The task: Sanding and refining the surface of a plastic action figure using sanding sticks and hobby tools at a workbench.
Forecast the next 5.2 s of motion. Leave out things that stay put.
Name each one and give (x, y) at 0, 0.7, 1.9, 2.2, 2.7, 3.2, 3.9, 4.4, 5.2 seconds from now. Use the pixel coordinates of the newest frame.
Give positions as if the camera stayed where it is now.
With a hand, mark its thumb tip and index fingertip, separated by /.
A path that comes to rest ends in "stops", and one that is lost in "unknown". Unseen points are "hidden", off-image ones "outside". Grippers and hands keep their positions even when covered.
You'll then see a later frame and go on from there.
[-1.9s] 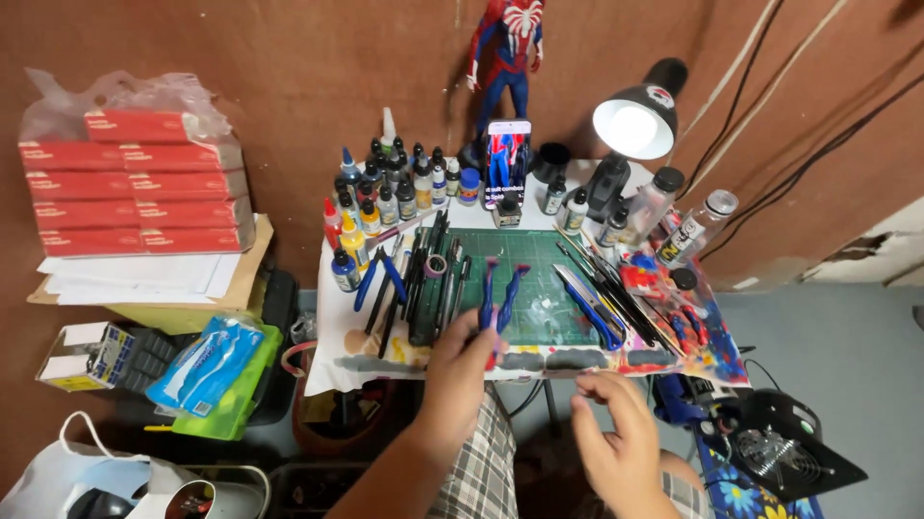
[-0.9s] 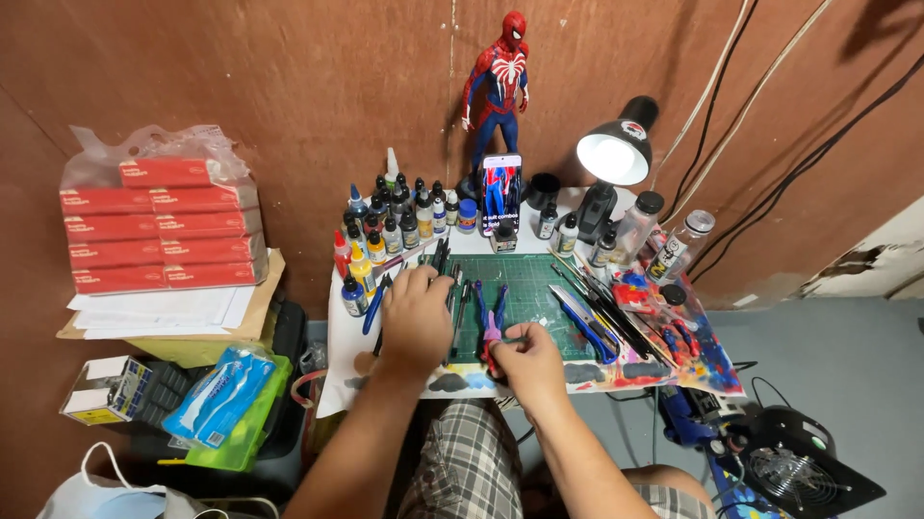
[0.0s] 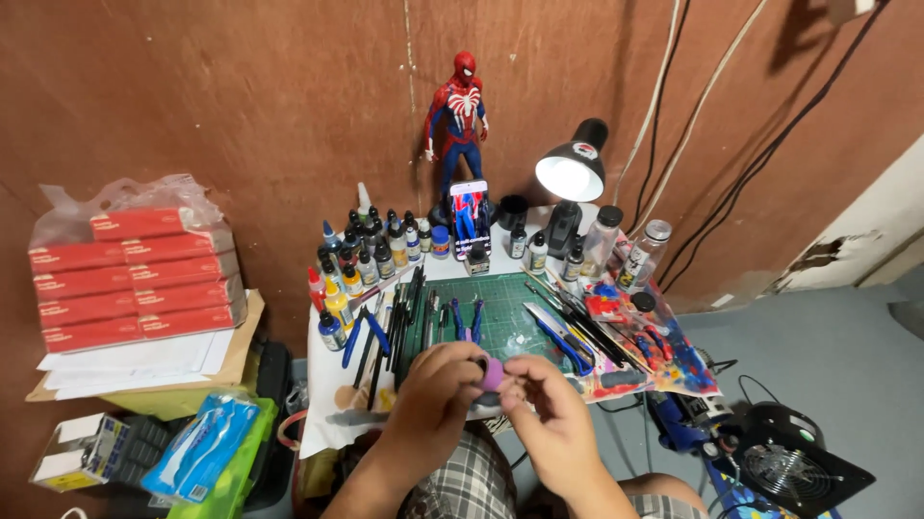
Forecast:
pink masking tape roll: (487, 373) (522, 431) (541, 448) (543, 459) (548, 474) (531, 442) (508, 437) hidden hidden
left hand: (476, 381)/(483, 387) (500, 417)/(509, 437) (519, 437)/(529, 453) (530, 446)/(528, 463) (532, 453)/(538, 476) (512, 449)/(517, 453) (530, 436)/(498, 438) (540, 465)/(523, 470) (449, 377)/(446, 408)
right hand: (508, 395)/(507, 368) (541, 415)/(535, 424) (567, 448)/(572, 460) (564, 449)/(553, 449) (562, 465)/(567, 469) (592, 459)/(582, 462) (581, 458)/(579, 470) (557, 476)/(549, 427) unknown

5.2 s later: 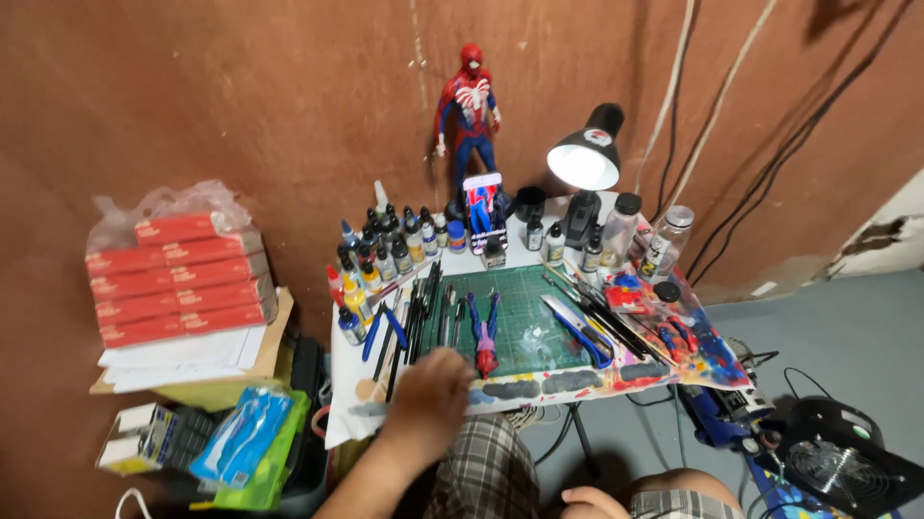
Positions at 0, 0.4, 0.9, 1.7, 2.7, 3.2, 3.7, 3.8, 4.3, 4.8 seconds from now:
small red and blue action figure: (484, 339) (484, 339) (490, 329) (495, 361) (537, 416) (545, 429) (545, 428) (546, 429) (506, 381) (476, 328)
pink tape strip: hidden (598, 480) (617, 487) (616, 466) (589, 465) (585, 456) (580, 454) (580, 453) (605, 448) (595, 465)
left hand: (463, 366)/(461, 396) (450, 324)/(443, 316) (507, 346)/(469, 346) (493, 375)/(484, 374) (544, 439)/(552, 406) (554, 451)/(565, 418) (554, 449)/(566, 417) (554, 450)/(565, 418) (514, 407)/(517, 379) (476, 337)/(473, 326)

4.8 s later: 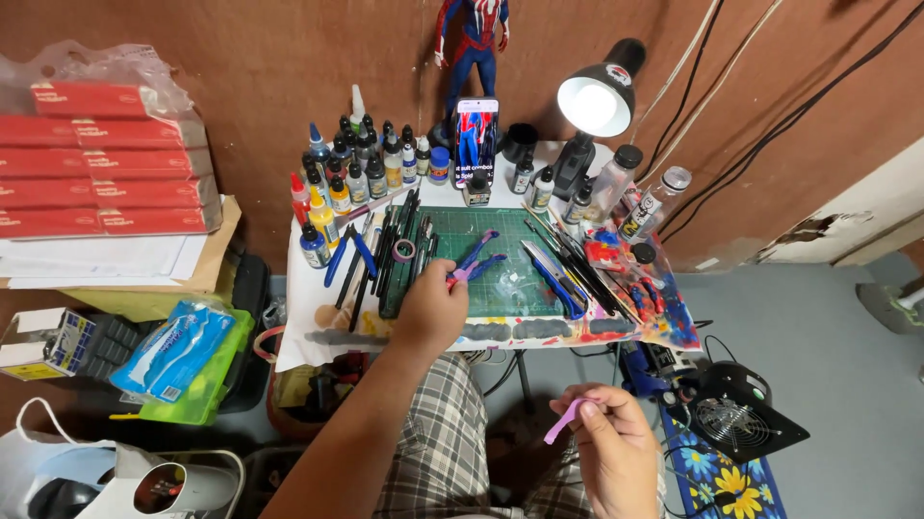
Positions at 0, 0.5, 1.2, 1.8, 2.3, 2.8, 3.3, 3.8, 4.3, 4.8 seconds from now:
small red and blue action figure: (462, 271) (467, 278) (467, 278) (469, 279) (472, 276) (514, 319) (522, 331) (526, 333) (531, 335) (537, 341)
pink tape strip: (566, 418) (554, 408) (563, 424) (600, 404) (587, 383) (545, 340) (537, 335) (541, 330) (546, 327) (552, 333)
pink tape strip: hidden hidden hidden hidden hidden (489, 310) hidden hidden hidden (505, 332)
left hand: (459, 281)/(454, 269) (523, 346)/(515, 335) (535, 424)/(530, 430) (471, 292)/(455, 266) (458, 285)/(461, 253) (511, 341)/(487, 306) (518, 351)/(498, 321) (521, 354)/(503, 323) (525, 356)/(508, 329) (529, 361)/(514, 336)
right hand: (586, 404)/(584, 397) (576, 402)/(579, 394) (547, 425)/(551, 421) (605, 412)/(598, 405) (590, 386)/(589, 372) (546, 351)/(551, 330) (544, 346)/(574, 334) (547, 346)/(577, 335) (549, 344)/(581, 335) (555, 343)/(591, 332)

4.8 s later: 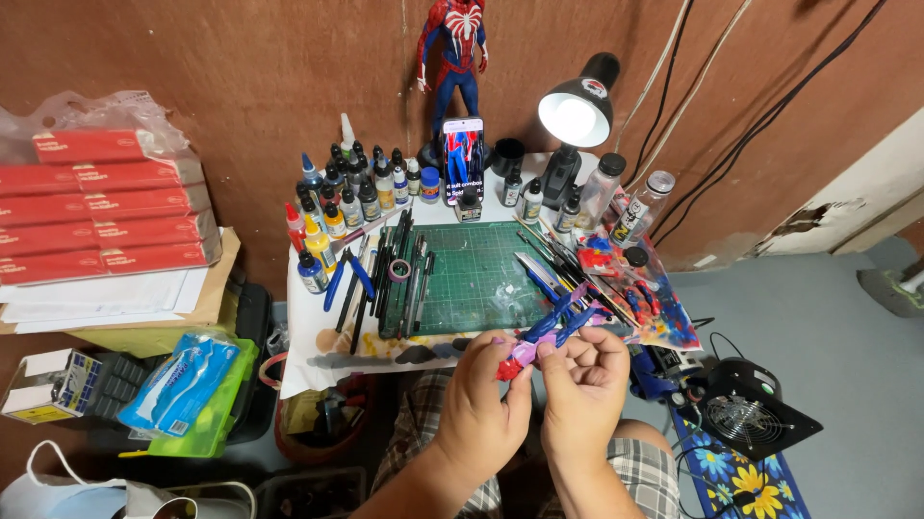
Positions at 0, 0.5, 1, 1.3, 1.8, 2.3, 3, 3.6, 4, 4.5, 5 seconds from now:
pink tape strip: (498, 342) (500, 338) (501, 334) (498, 332) (501, 334) (505, 336) (498, 334) hidden hidden hidden (479, 308)
left hand: (524, 369)/(507, 345) (526, 370)/(507, 345) (529, 373)/(504, 333) (528, 373)/(500, 334) (523, 369)/(505, 342) (521, 366)/(504, 338) (525, 369)/(501, 337) (530, 379)/(510, 352) (530, 380)/(510, 351) (527, 378)/(508, 343) (517, 358)/(481, 309)
right hand: (550, 350)/(584, 336) (557, 349)/(585, 342) (550, 363)/(582, 347) (549, 366)/(581, 347) (553, 363)/(578, 348) (547, 358)/(570, 341) (545, 361)/(577, 341) (547, 370)/(598, 332) (545, 366)/(580, 328) (553, 366)/(582, 324) (558, 374)/(572, 347)

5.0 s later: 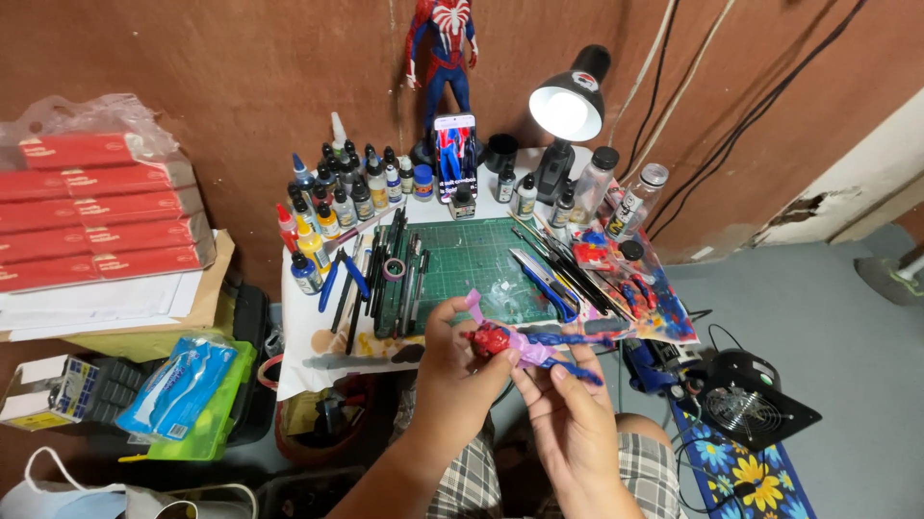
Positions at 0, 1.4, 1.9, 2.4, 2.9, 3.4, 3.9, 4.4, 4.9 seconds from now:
small red and blue action figure: (530, 353) (537, 361) (536, 362) (523, 366) (542, 464) (537, 476) (533, 475) (527, 509) (532, 508)
pink tape strip: (474, 304) (472, 306) (474, 304) (478, 294) (538, 373) (543, 385) (573, 396) (577, 499) (551, 512)
left hand: (512, 353)/(476, 305) (521, 368)/(479, 309) (529, 371)/(477, 310) (524, 374)/(481, 302) (543, 481)/(543, 367) (538, 493)/(544, 387) (531, 488)/(542, 381) (526, 507)/(533, 458) (528, 502)/(537, 452)
right hand: (555, 369)/(569, 342) (555, 390)/(551, 364) (553, 389)/(551, 359) (523, 417)/(540, 361) (560, 390)/(546, 377) (555, 380)/(550, 372) (583, 378)/(577, 385) (590, 496)/(596, 487) (568, 515)/(576, 506)

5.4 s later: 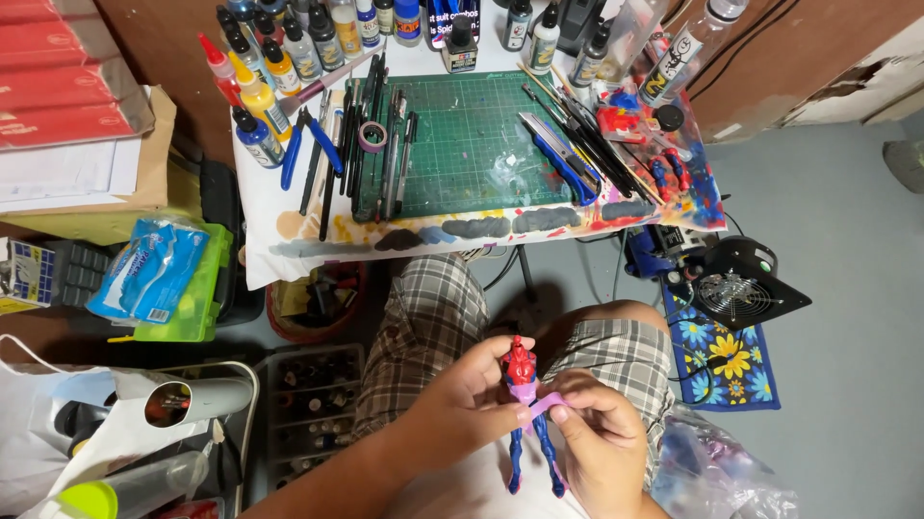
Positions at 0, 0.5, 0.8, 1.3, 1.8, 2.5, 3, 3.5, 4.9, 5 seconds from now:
small red and blue action figure: (525, 405) (526, 408) (527, 409) (526, 412) (530, 423) (530, 421) (532, 418) (533, 418) stops
left hand: (527, 410)/(533, 349) (526, 418)/(536, 351) (531, 414)/(538, 354) (532, 414)/(537, 361) (533, 425)/(542, 372) (531, 424)/(542, 368) (527, 414)/(547, 370) (526, 413)/(550, 371) stops
right hand: (557, 410)/(568, 406) (555, 411)/(568, 407) (554, 412)/(566, 407) (554, 417)/(566, 410) (560, 423)/(571, 416) (545, 410)/(548, 396) (539, 416)/(552, 358) (541, 416)/(554, 353) (564, 422)/(553, 401) (560, 423)/(550, 402)

